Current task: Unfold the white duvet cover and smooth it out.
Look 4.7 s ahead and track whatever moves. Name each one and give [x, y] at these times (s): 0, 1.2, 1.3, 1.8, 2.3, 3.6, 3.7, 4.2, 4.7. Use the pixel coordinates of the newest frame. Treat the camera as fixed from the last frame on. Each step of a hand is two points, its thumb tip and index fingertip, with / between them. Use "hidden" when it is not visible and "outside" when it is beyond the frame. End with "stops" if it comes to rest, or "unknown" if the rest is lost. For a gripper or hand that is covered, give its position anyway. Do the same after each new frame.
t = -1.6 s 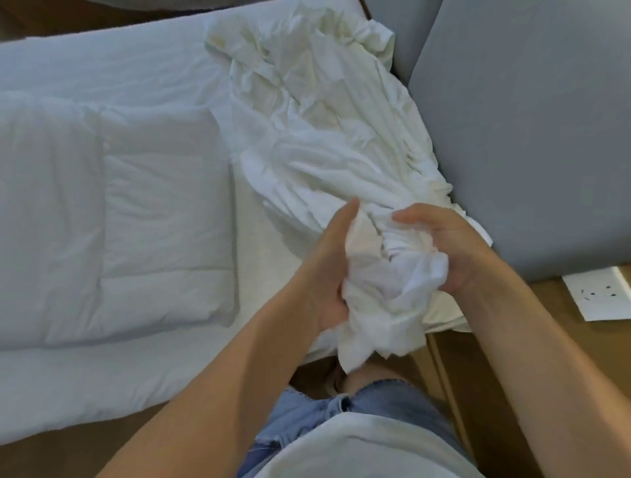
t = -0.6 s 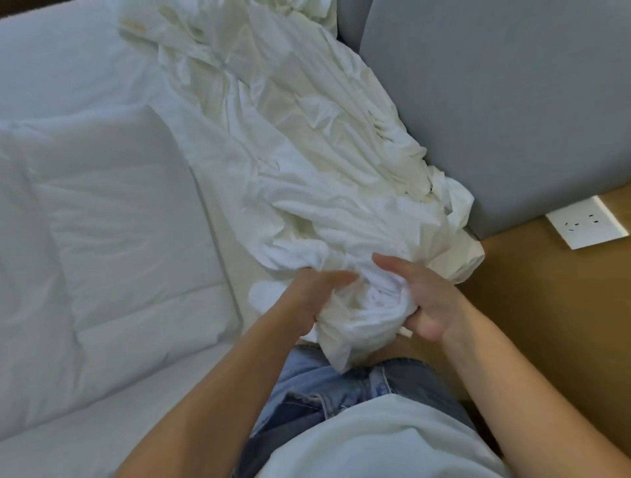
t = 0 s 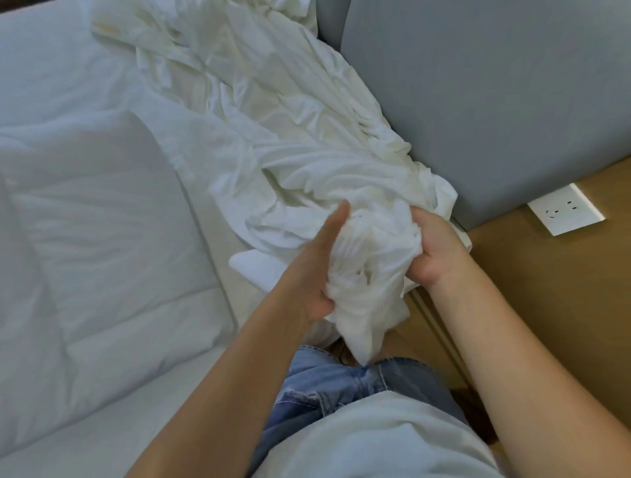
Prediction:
white duvet cover: [311, 163] [385, 242] [382, 241] [366, 231] [344, 208] [328, 194] [329, 196] [348, 202] [338, 194]
left hand: [357, 211]/[382, 228] [428, 346]/[438, 354] [409, 357]/[416, 359] [374, 359]/[365, 371] [397, 332]/[395, 331] [375, 323]/[366, 328] [333, 310]/[295, 303] [364, 287]/[364, 296] [361, 284]/[347, 284]
right hand: [389, 210]/[371, 206] [421, 330]/[415, 305] [437, 354]/[435, 348] [405, 336]/[394, 335] [415, 311]/[410, 302] [396, 286]/[402, 292] [392, 299]/[397, 302] [331, 344]/[344, 311] [386, 273]/[376, 270]

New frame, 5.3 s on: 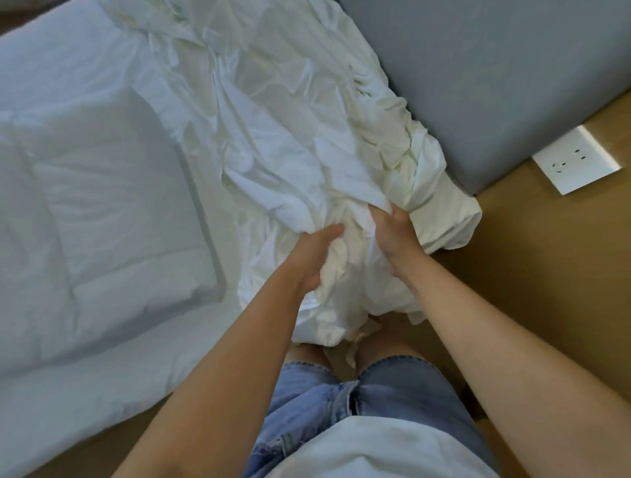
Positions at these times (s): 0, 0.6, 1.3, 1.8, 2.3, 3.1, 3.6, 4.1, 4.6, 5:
white duvet cover: [311, 148] [340, 147] [299, 169] [243, 180] [213, 199] [214, 188] [210, 195] [209, 188] [196, 179] [217, 181]
left hand: [346, 228]/[348, 227] [361, 221]/[370, 220] [262, 277]/[263, 251] [214, 294]/[222, 282] [151, 301]/[193, 289] [196, 285]/[227, 277] [203, 303]/[239, 290] [222, 296]/[248, 286] [216, 275]/[221, 275] [258, 266]/[268, 269]
right hand: [367, 196]/[356, 203] [380, 193]/[372, 190] [337, 227]/[352, 227] [275, 265]/[291, 246] [217, 273]/[235, 273] [243, 285]/[241, 269] [246, 248]/[262, 280] [262, 209]/[260, 240] [240, 222]/[263, 215] [234, 296]/[241, 302]

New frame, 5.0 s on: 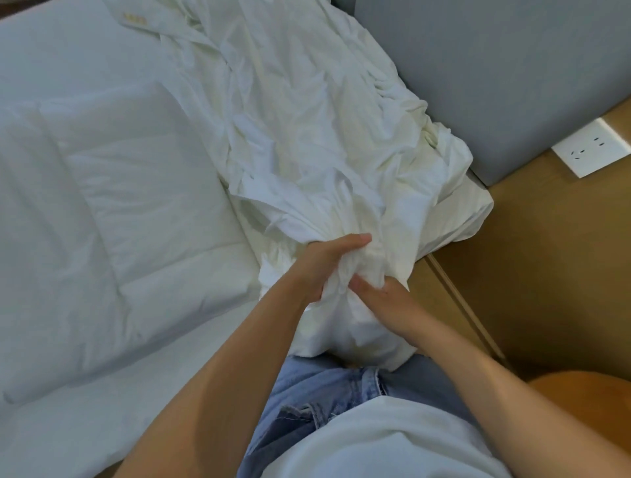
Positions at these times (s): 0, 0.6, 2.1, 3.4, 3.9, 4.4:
white duvet cover: [325, 158] [334, 163] [340, 192] [333, 182] [342, 166] [343, 150]
left hand: [370, 237]/[373, 242] [381, 268]/[373, 271] [288, 287]/[294, 293] [339, 234]/[353, 247] [327, 224]/[341, 227] [362, 196]/[382, 207]
right hand: [344, 270]/[342, 279] [368, 255]/[340, 273] [394, 253]/[395, 245] [313, 307]/[325, 256] [365, 244]/[356, 245] [435, 189]/[431, 205]

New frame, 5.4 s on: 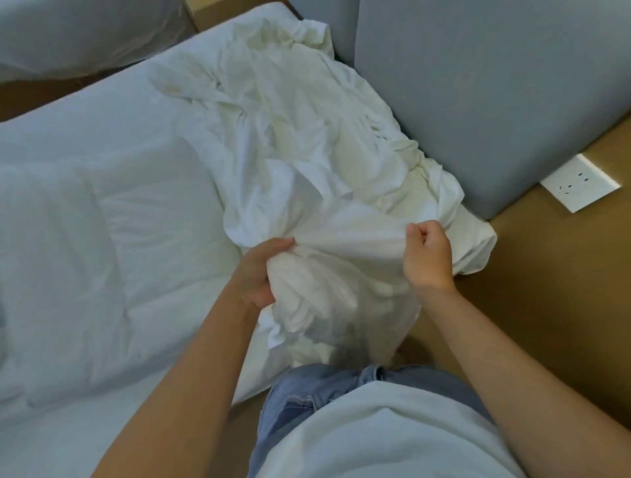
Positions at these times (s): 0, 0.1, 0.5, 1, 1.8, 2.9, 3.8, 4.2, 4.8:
white duvet cover: [315, 182] [318, 181] [316, 188] [320, 195] [342, 194] [321, 159] [303, 155] [320, 178] [306, 167]
left hand: [304, 250]/[311, 244] [316, 275]/[322, 266] [325, 297]/[315, 288] [339, 323]/[335, 315] [343, 271]/[349, 256] [308, 221]/[326, 223] [308, 208]/[313, 198] [324, 254]/[314, 250] [322, 216]/[304, 212]
right hand: [410, 222]/[408, 237] [404, 224]/[402, 239] [368, 249]/[369, 261] [385, 253]/[386, 262] [364, 244]/[372, 253] [354, 218]/[378, 191] [382, 165]/[382, 189] [352, 271]/[351, 269] [357, 189]/[352, 187]

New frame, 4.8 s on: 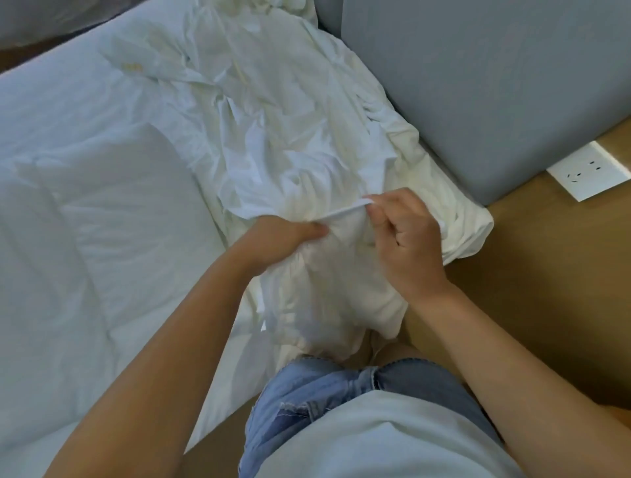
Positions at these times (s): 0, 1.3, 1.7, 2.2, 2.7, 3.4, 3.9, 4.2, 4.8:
white duvet cover: [311, 172] [302, 176] [301, 168] [293, 172] [292, 156] [310, 162] [326, 176] [335, 180] [332, 216]
left hand: [330, 228]/[308, 223] [327, 254]/[331, 248] [322, 255]/[327, 246] [305, 226]/[310, 216] [313, 189]/[325, 187] [348, 228]/[370, 245] [439, 303]/[419, 299] [423, 257]/[408, 269] [375, 279]/[371, 305]
right hand: [374, 200]/[365, 195] [365, 198]/[363, 213] [339, 194]/[340, 205] [324, 150]/[331, 160] [307, 172]/[344, 155] [351, 277]/[369, 267] [383, 294]/[378, 290] [416, 263]/[426, 247] [391, 254]/[384, 264]

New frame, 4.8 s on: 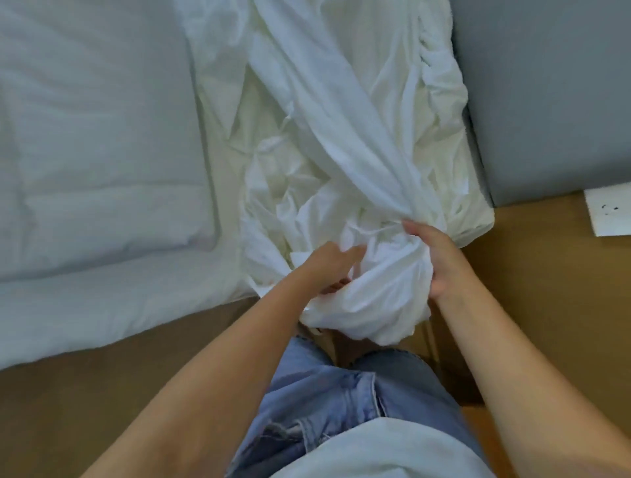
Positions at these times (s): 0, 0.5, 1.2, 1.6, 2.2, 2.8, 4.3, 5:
white duvet cover: [345, 153] [362, 172] [352, 161] [344, 151] [332, 125] [338, 116] [364, 31] outside
left hand: [365, 242]/[349, 267] [322, 216]/[325, 227] [345, 233]/[331, 241] [354, 164]/[338, 169] [292, 169]/[269, 144] [252, 137]/[240, 143] [348, 117]/[377, 118] outside
right hand: [396, 222]/[381, 230] [418, 226]/[424, 212] [390, 187]/[380, 186] [406, 169]/[396, 172] [417, 158]/[406, 158] [438, 157]/[447, 164] [383, 119]/[380, 104] outside

